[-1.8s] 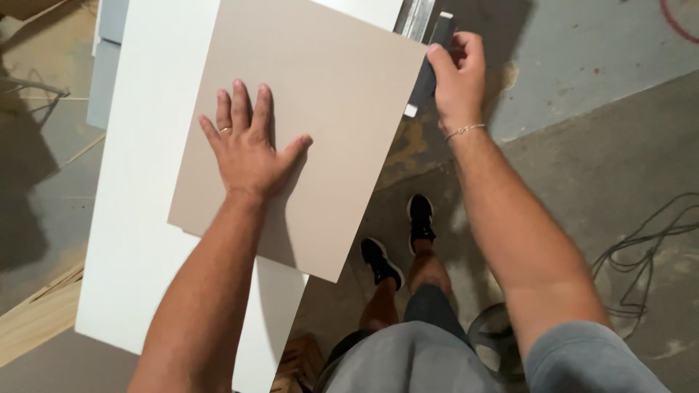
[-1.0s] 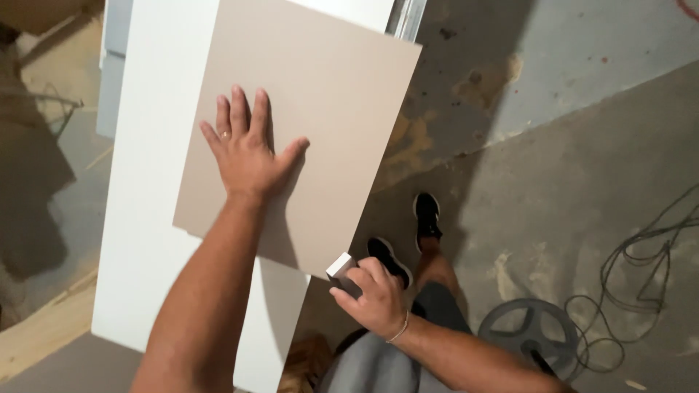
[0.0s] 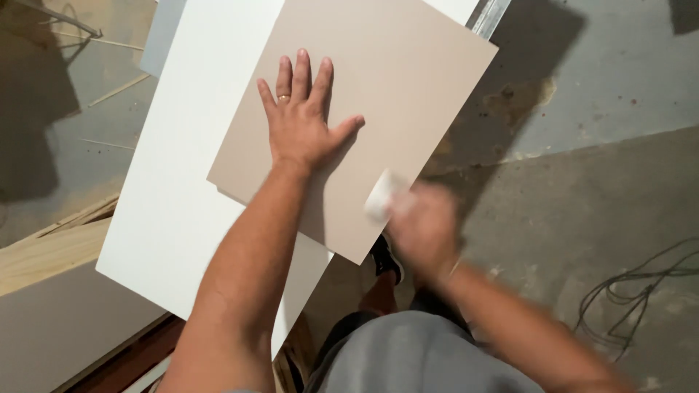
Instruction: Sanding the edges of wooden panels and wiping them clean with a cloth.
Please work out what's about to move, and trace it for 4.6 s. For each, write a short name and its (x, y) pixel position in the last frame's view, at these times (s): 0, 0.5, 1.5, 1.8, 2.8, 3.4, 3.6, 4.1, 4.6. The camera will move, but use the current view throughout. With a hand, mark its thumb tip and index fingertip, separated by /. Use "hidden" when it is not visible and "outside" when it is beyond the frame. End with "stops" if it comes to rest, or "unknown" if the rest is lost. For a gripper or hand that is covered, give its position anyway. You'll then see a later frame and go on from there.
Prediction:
beige wooden panel: (349, 107) (349, 107) (305, 103) (223, 50) outside (326, 109) (339, 113) (345, 116) (338, 108)
black and white sanding block: (387, 199) (434, 275) outside (548, 6) outside outside outside outside (584, 69)
left hand: (361, 119)/(327, 61) (364, 129)/(331, 75) (331, 165)/(334, 145) (181, 61)/(131, 34) outside (354, 193)/(349, 200) (373, 193)/(365, 196) (363, 228)/(379, 231) (357, 245)/(360, 246)
right hand: (393, 205)/(397, 214) (438, 293)/(436, 280) outside (547, 13)/outside outside outside outside outside (582, 68)/(577, 50)

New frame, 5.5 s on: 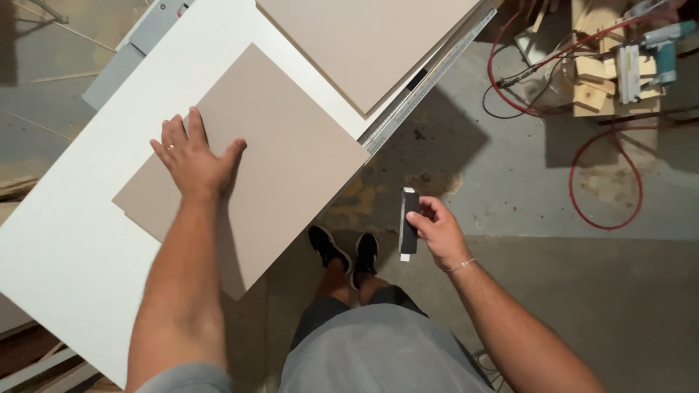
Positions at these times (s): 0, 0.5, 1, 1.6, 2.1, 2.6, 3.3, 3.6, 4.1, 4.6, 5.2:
black and white sanding block: (410, 224) (368, 184) (323, 196) (346, 178) (324, 201) (209, 324) (372, 152) (362, 163) (229, 321) (256, 269) (362, 157)
left hand: (244, 144)/(195, 112) (273, 196)/(252, 149) (266, 191)/(247, 147) (262, 188)/(246, 143) stops
right hand: (409, 214)/(415, 202) (363, 179)/(382, 164) (310, 199)/(326, 192) (348, 168)/(360, 161) (326, 188)/(338, 185) (206, 335)/(209, 320) (368, 144)/(379, 140) (369, 152)/(380, 147) (216, 332)/(230, 322) (251, 275)/(252, 272) (362, 168)/(366, 157)

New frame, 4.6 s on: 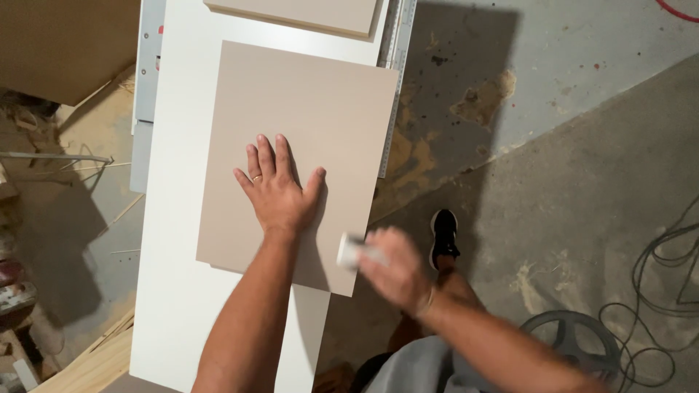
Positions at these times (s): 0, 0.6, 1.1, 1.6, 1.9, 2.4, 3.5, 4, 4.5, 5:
black and white sanding block: (358, 253) (401, 73) (335, 341) (369, 261) (405, 220) (387, 241) (383, 182) (388, 141) (374, 203) (346, 294)
left hand: (322, 172)/(281, 139) (317, 172)/(277, 139) (318, 173)/(278, 139) (321, 175)/(279, 142) (318, 174)/(281, 146) (395, 250)/(382, 226) (309, 194)/(272, 159) stops
right hand: (357, 262)/(356, 258) (407, 86)/(405, 70) (341, 343)/(342, 346) (369, 254)/(380, 244) (414, 210)/(414, 198) (391, 266)/(392, 238) (376, 186)/(391, 166) (380, 140)/(396, 124) (365, 210)/(378, 195) (349, 309)/(342, 293)

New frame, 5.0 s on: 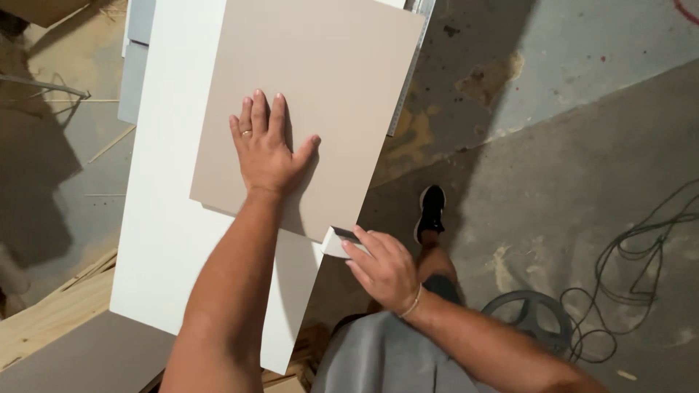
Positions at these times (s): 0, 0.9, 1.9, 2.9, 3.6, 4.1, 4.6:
black and white sanding block: (345, 245) (324, 258) (434, 19) (506, 227) outside outside outside
left hand: (318, 141)/(280, 98) (315, 141)/(278, 98) (315, 139)/(278, 96) (320, 144)/(286, 106) (394, 175)/(351, 135) (350, 155)/(342, 132) (356, 160)/(347, 125)
right hand: (346, 259)/(342, 243) (342, 267)/(335, 266) (439, 15)/outside (496, 231)/(506, 211) outside outside outside

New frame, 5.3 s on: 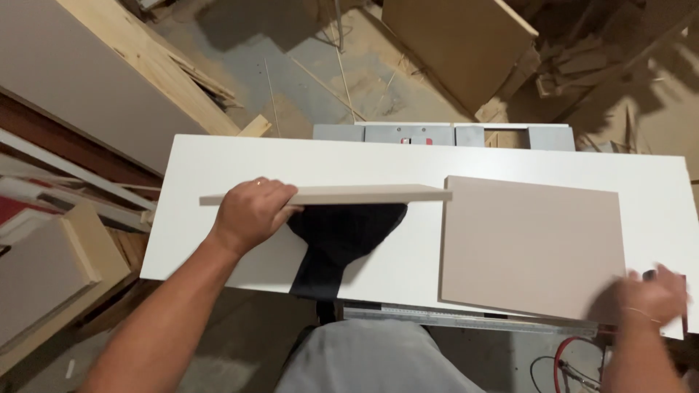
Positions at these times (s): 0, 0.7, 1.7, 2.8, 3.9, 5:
beige wooden panel: (325, 196) (339, 167) (323, 196) (316, 218) (318, 200) (325, 196)
black and white sanding block: (660, 286) (658, 301) stops
dark gray cloth: (341, 240) (317, 243) (306, 304) (124, 188) (48, 198) (47, 219)
left hand: (299, 205)/(289, 197) (247, 178)/(244, 155) (239, 237)/(237, 216) (236, 240)/(229, 222) (236, 232)/(228, 219) (227, 228)/(222, 227)
right hand: (634, 275)/(656, 271) (326, 267)/(328, 264) (381, 194)/(381, 188) (274, 220)/(279, 204) (286, 204)/(288, 184) (154, 235)/(159, 226)

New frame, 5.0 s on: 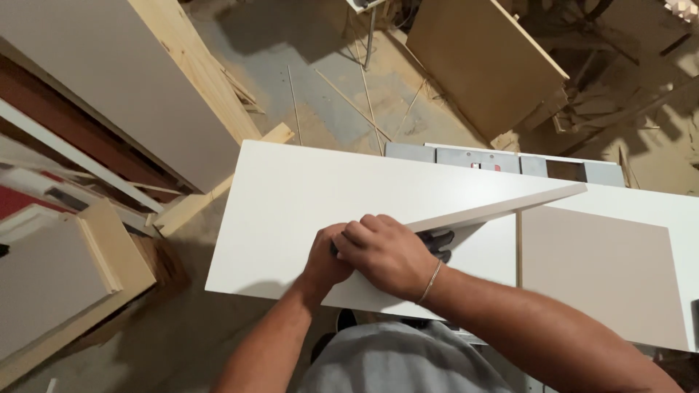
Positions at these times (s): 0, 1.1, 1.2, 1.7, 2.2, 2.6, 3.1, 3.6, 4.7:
beige wooden panel: (459, 221) (463, 229) (462, 231) (458, 236) (452, 227) (463, 243) (449, 251) (469, 194) (492, 167)
dark gray cloth: (404, 247) (459, 252) (415, 248) outside (612, 289) (640, 308) stops
left hand: (363, 247)/(357, 246) (369, 251)/(365, 245) (370, 254)/(368, 245) (379, 258)/(382, 244) (373, 252)/(369, 238) (332, 249)/(364, 265) (362, 275)/(362, 256) (377, 258)/(371, 222) (410, 217)/(398, 200)
right hand: (337, 255)/(338, 245) (360, 252)/(366, 242) (380, 253)/(385, 240) (578, 217)/(575, 214) (556, 239)/(547, 229) (614, 218)/(572, 208) (581, 279)/(572, 263) (624, 251)/(603, 236) (452, 292)/(451, 292)

